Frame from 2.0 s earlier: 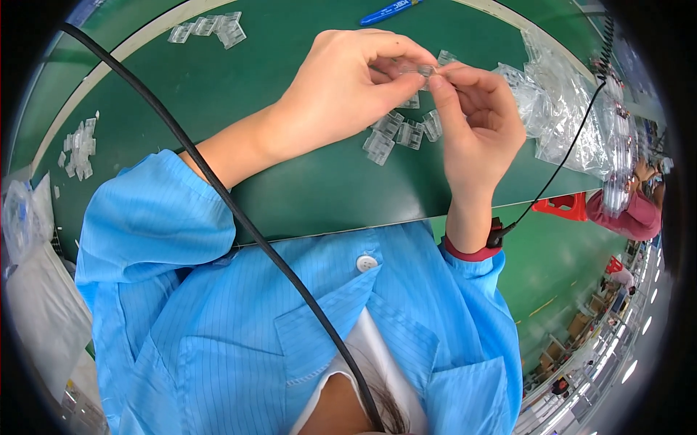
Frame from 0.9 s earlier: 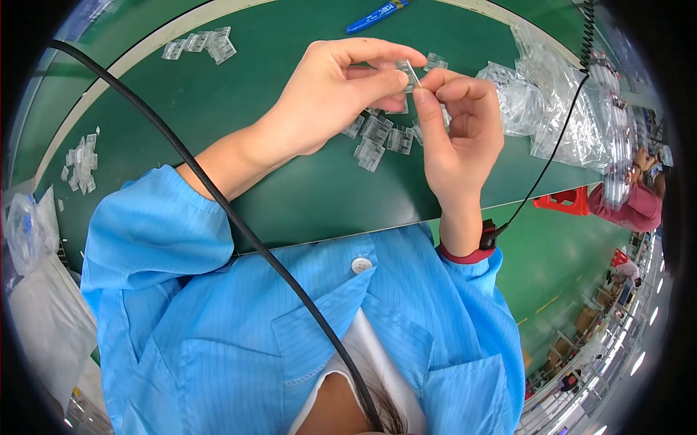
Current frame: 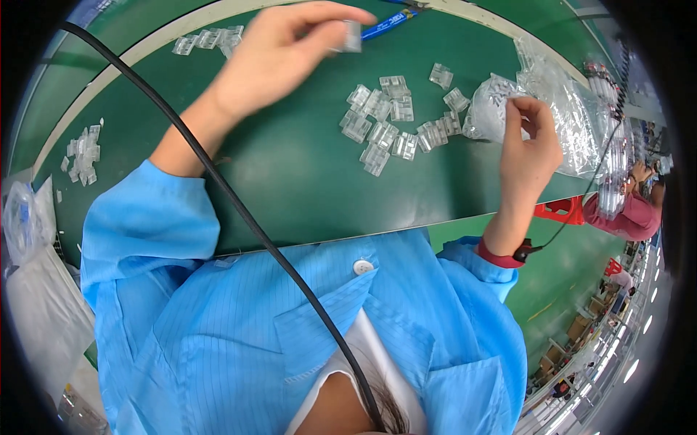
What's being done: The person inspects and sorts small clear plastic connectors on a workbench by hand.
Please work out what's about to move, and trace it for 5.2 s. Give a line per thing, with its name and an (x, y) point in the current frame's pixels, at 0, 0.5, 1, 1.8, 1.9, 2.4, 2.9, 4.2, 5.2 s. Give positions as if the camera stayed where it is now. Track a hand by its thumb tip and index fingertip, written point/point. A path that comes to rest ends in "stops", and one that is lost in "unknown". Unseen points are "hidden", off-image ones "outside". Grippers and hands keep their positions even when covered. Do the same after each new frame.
clear plastic connector: (347, 36) (294, 23) (250, 18) stops
clear plastic connector: (441, 75) (441, 75) (433, 80) (418, 90) (418, 89) (415, 80) (410, 83) (267, 37) (267, 37)
clear plastic connector: (456, 100) (456, 100) (456, 100) (456, 100) (456, 100) (456, 100) (456, 100) (456, 100) (417, 86)
left hand: (341, 33)/(360, 25) (321, 27)/(341, 16) (442, 87)/(432, 68) (410, 95)/(428, 80) (407, 95)/(425, 82) (417, 78)/(427, 69) (408, 76)/(423, 70) (411, 72)/(438, 72) (408, 92)/(412, 78)
right hand: (507, 105)/(512, 100) (507, 112)/(510, 108) (514, 111)/(520, 106) (432, 96)/(444, 86) (430, 97)/(442, 90) (425, 117)/(433, 114) (423, 114)/(443, 119) (511, 108)/(513, 103) (428, 85)/(437, 73)

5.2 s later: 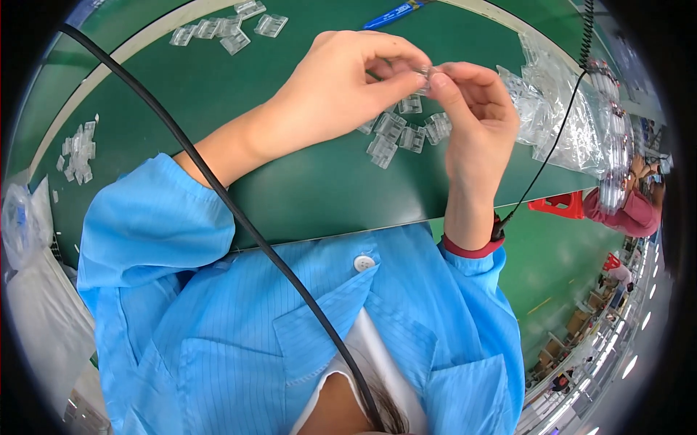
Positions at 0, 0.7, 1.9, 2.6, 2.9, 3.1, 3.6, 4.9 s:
clear plastic connector: (425, 79) (421, 82) (240, 17) hidden hidden hidden hidden hidden
clear plastic connector: hidden hidden (376, 95) (375, 69) (428, 77) (422, 84) (418, 79) (412, 79)
left hand: (416, 85)/(420, 71) (415, 87)/(424, 73) (253, 8)/(253, 4) (376, 62)/(394, 64) (416, 76)/(423, 66) (419, 87)/(424, 78) (411, 85)/(421, 67) (403, 73)/(410, 61)
right hand: (437, 78)/(446, 66) (433, 97)/(441, 91) (516, 110)/(518, 102) (520, 109)/(520, 102) (531, 109)/(535, 102) (529, 110)/(533, 104) (438, 84)/(446, 68) (426, 110)/(425, 105)

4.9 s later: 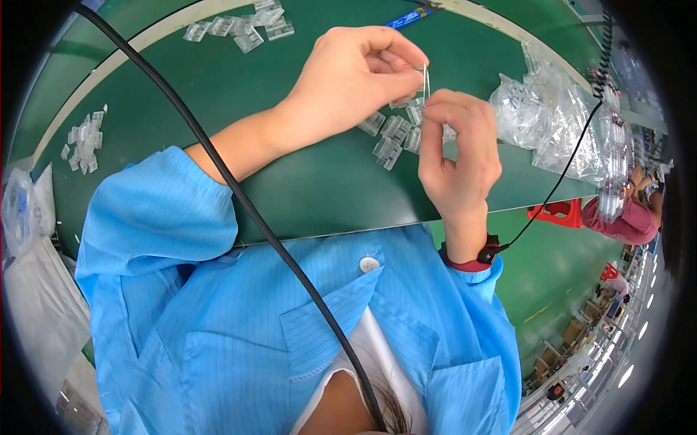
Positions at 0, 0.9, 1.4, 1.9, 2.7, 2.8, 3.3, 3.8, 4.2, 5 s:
clear plastic connector: (417, 84) (273, 15) (272, 45) stops
clear plastic connector: (367, 87) (367, 87) (372, 81) (390, 81) (421, 81) (424, 82) (421, 81) (420, 88) (417, 78) hidden
left hand: (409, 78)/(415, 66) (284, 8)/(285, 1) (351, 76)/(384, 75) (397, 82)/(406, 72) (414, 87)/(425, 68) (411, 86)/(426, 69) (417, 85)/(428, 72) (415, 85)/(424, 75) (415, 69)/(430, 69) (306, 25)/(323, 13)
right hand: (429, 114)/(429, 107) (521, 115)/(523, 107) (512, 111)/(515, 99) (520, 113)/(521, 105) (438, 84)/(444, 69) (435, 86)/(442, 73) (433, 90)/(445, 80) (424, 112)/(425, 103) (430, 98)/(443, 90) (519, 114)/(522, 106)

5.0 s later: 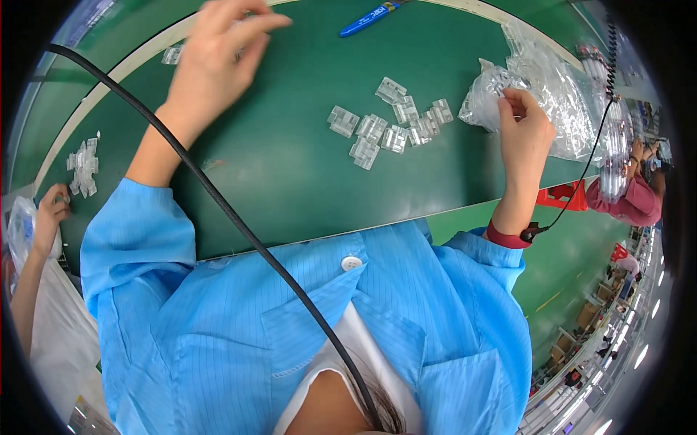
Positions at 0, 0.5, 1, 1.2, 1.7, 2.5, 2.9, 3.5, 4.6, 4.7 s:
clear plastic connector: (391, 90) (408, 92) (402, 81) (400, 77) (388, 78) (383, 72) (384, 70) hidden (270, 27) (270, 27)
clear plastic connector: (343, 121) (343, 121) (343, 121) (343, 121) (343, 121) (343, 121) (343, 121) (343, 121) (358, 107) (357, 106)
left hand: (273, 36)/(287, 23) (370, 85)/(395, 85) (378, 80)/(389, 71) (390, 88)/(403, 68) (377, 85)/(391, 67) (381, 72)/(389, 60) (381, 67)/(391, 62) (287, 72)/(302, 56) (344, 102)/(367, 87) (345, 106)/(366, 92)
right hand: (506, 101)/(508, 92) (505, 101)/(508, 92) (516, 104)/(520, 97) (462, 89)/(467, 75) (406, 79)/(413, 65) (395, 97)/(409, 86) (403, 86)/(421, 70) (506, 101)/(508, 94) (400, 111)/(404, 99) (395, 111)/(400, 100)

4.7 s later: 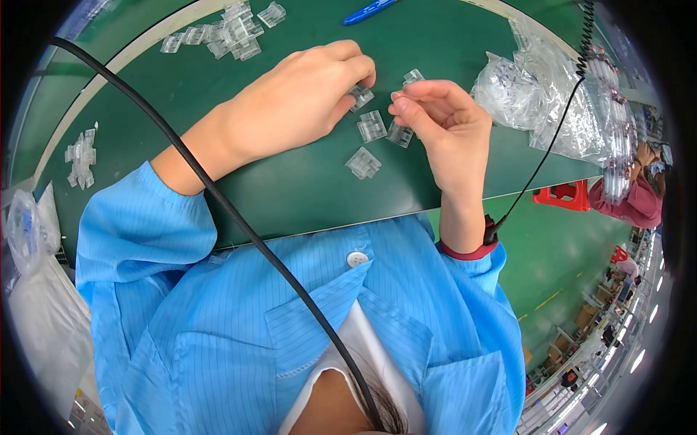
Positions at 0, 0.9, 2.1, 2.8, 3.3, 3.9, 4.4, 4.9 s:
clear plastic connector: (360, 96) (401, 79) (288, 29) (273, 14) stops
clear plastic connector: (414, 78) (414, 78) (414, 78) (418, 83) (403, 79) (410, 77) (407, 69) (345, 23)
left hand: (349, 96)/(370, 82) (391, 80)/(405, 67) (292, 21)/(299, 14) (406, 82)/(414, 71) (395, 79)/(405, 68) (403, 78)/(415, 63) (407, 63)/(418, 57) (336, 22)/(344, 11)
right hand: (400, 101)/(405, 90) (411, 85)/(421, 70) (512, 98)/(514, 87) (513, 101)/(518, 93) (431, 76)/(436, 67) (423, 79)/(434, 66) (419, 92)/(435, 87) (518, 91)/(522, 84)

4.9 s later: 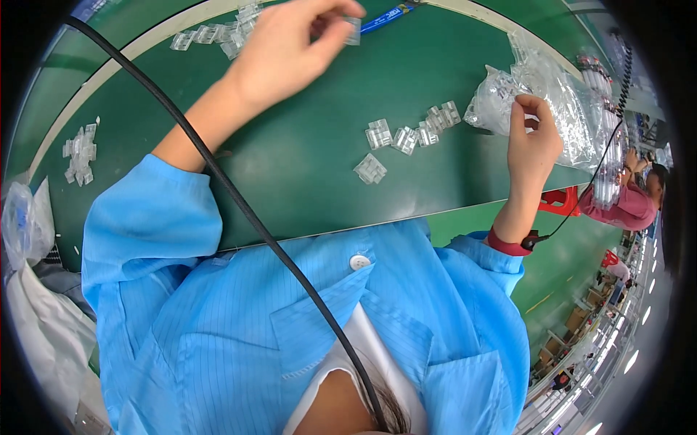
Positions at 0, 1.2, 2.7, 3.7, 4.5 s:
clear plastic connector: (350, 32) (295, 25) (295, 25) (295, 25) hidden
clear plastic connector: (378, 134) (370, 132) (408, 82) (406, 82) (313, 20)
left hand: (341, 30)/(348, 20) (357, 129)/(370, 114) (398, 84)/(411, 67) (404, 82)/(404, 68) (313, 20)/(319, 12)
right hand: (509, 96)/(513, 89) (498, 104)/(504, 98) (419, 83)/(430, 75) (416, 102)/(415, 90) (520, 98)/(520, 92)

